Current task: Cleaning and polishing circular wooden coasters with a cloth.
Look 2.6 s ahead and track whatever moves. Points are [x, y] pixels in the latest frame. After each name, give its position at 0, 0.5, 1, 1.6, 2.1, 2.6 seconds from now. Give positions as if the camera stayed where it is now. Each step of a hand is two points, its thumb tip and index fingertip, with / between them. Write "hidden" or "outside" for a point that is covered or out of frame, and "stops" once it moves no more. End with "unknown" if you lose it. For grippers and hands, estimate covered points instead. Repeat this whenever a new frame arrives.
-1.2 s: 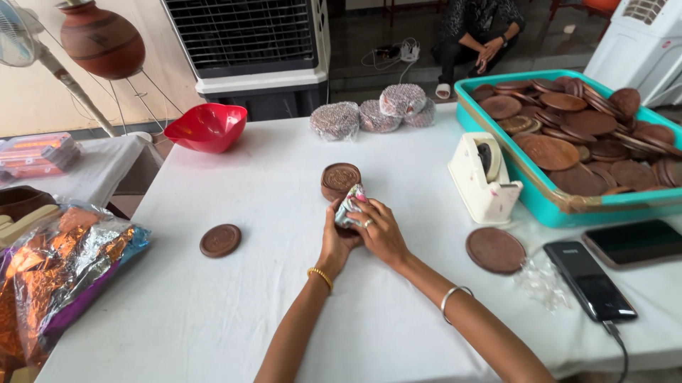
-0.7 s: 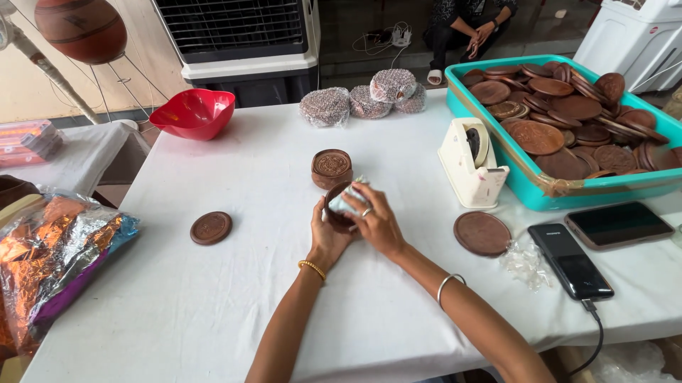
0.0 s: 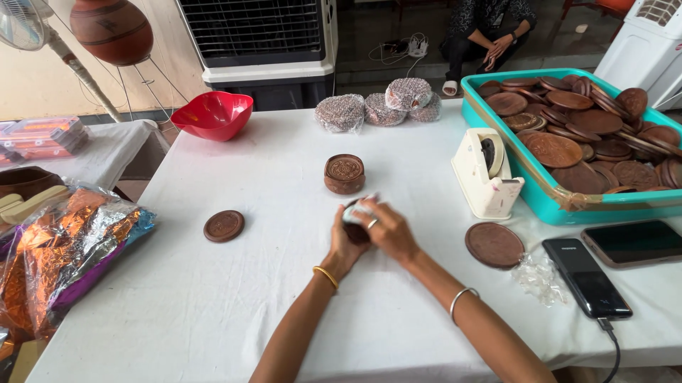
small white patterned cloth: [362, 206] [365, 207] [368, 210] [366, 218] [354, 234] [353, 240]
right hand: [366, 218]/[356, 212] [366, 212]/[361, 202] [368, 215]/[362, 204] [361, 223]/[361, 213] [349, 231]/[350, 221] [346, 231]/[346, 219]

